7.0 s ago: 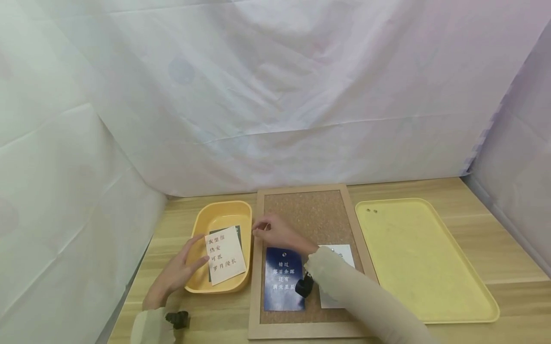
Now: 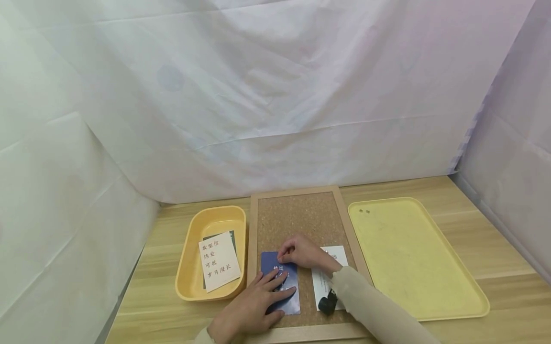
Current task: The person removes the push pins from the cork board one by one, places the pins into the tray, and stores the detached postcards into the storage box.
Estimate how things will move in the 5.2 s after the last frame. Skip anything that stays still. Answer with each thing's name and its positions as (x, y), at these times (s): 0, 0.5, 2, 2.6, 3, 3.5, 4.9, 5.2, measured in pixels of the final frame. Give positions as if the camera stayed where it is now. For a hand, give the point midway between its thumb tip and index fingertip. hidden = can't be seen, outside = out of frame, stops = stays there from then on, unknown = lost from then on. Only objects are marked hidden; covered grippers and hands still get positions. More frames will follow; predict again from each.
right hand: (280, 263) (280, 262) (286, 249) (298, 245) (306, 242) (316, 238) (344, 235) (354, 234)

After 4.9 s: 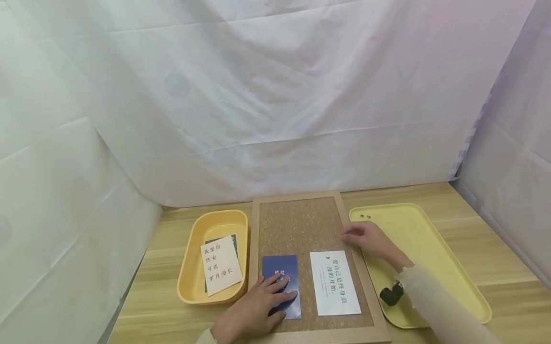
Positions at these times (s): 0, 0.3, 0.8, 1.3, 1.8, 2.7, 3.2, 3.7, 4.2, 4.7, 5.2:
right hand: (345, 239) (355, 238) (366, 235) (367, 230) (366, 230) (366, 226) (353, 227) (338, 233) (325, 237) (316, 242) (305, 249)

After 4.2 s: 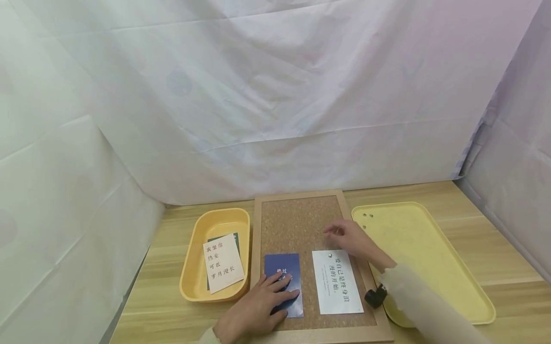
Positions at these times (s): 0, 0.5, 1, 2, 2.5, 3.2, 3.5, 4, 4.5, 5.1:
right hand: (327, 236) (318, 240) (307, 248) (297, 257) (297, 259) (294, 259) (294, 260) (289, 265) (287, 270) (289, 270)

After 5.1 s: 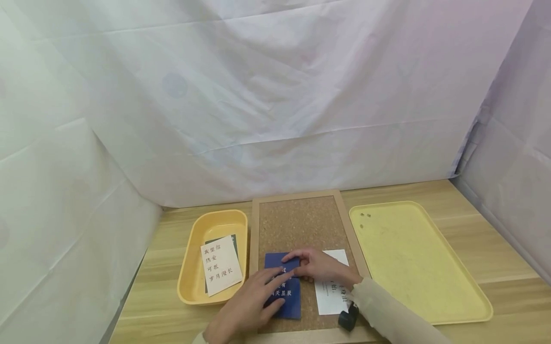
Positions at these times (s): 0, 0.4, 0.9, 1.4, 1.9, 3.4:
left hand: (291, 289) (281, 281) (257, 270) (240, 266) (223, 262) (191, 258)

